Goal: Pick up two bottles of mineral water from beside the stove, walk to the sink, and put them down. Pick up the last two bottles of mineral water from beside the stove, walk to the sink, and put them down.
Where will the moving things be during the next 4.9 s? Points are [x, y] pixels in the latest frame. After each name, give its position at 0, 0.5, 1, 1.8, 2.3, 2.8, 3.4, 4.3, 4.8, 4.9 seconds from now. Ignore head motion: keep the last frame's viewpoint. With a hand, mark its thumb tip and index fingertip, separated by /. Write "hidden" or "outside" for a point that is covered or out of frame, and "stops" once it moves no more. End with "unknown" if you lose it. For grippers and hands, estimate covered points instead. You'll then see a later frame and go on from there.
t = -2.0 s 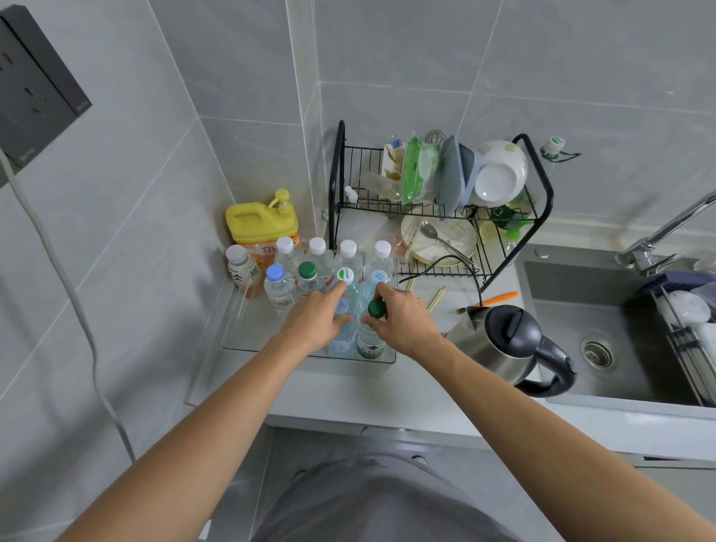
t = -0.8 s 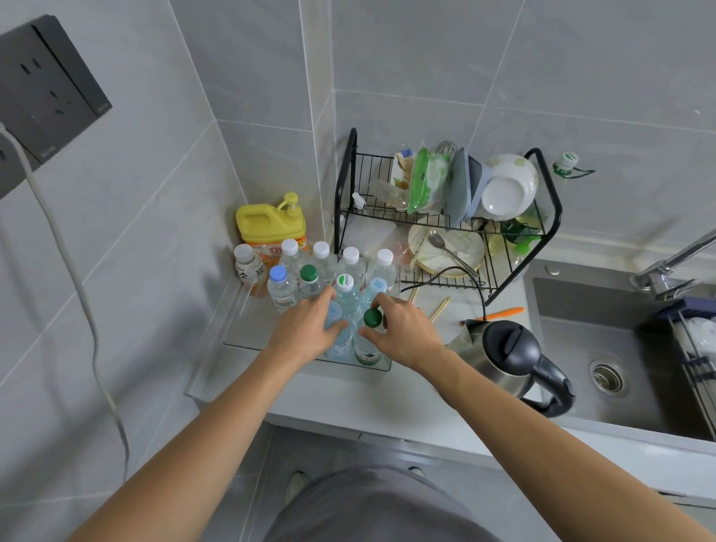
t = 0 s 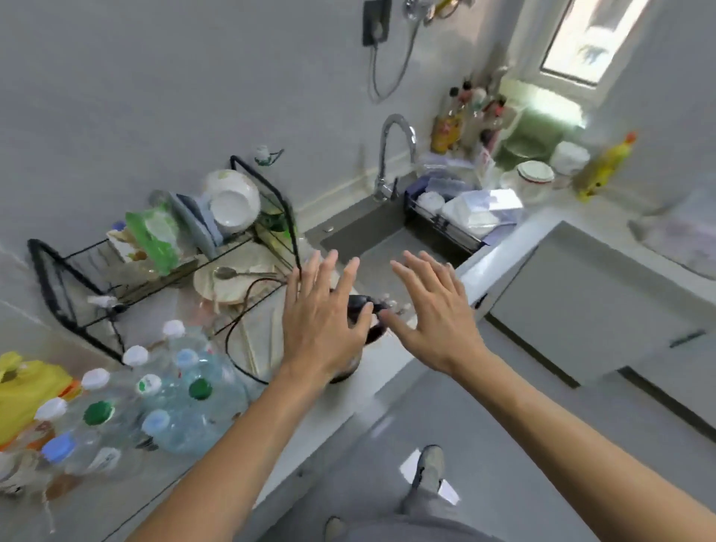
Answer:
left hand: [370, 303]/[353, 261] [699, 322]/[691, 274] outside outside outside outside outside outside outside outside
right hand: [382, 307]/[394, 262] outside outside outside outside outside outside outside outside outside

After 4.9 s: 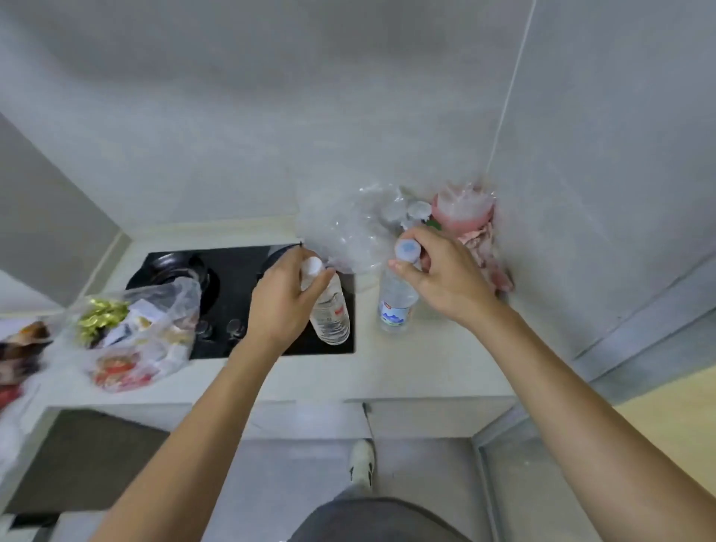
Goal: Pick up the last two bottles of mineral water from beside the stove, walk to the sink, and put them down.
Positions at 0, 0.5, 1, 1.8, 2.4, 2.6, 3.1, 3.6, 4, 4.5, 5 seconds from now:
clear water bottle with white cap and red label: [326, 303] [47, 537] outside hidden hidden hidden hidden hidden hidden hidden hidden
water bottle with pale blue cap and blue label: [398, 288] [130, 462] outside hidden hidden hidden hidden hidden hidden hidden hidden
left hand: [330, 267]/[317, 267] outside unknown
right hand: [391, 263]/[402, 254] [26, 488]/[47, 465] outside unknown

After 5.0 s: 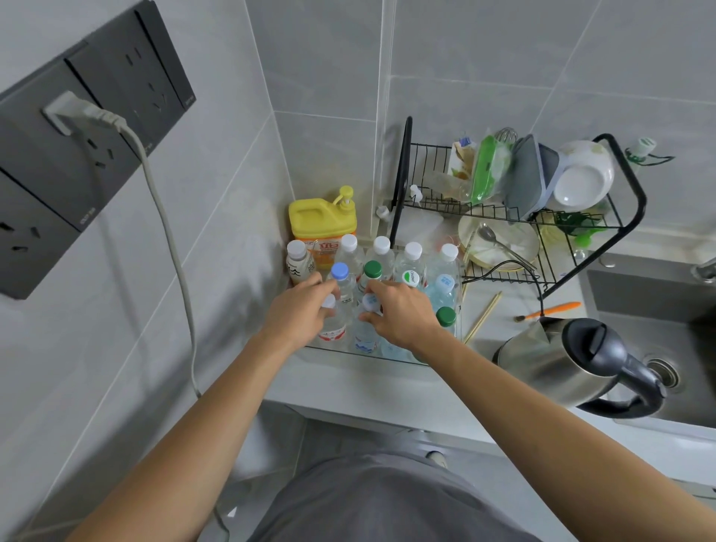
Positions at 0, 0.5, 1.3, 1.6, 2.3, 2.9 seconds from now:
right hand: [361, 311]/[372, 294] [360, 312]/[374, 292] [377, 312]/[364, 296] [368, 317]/[368, 292] stops

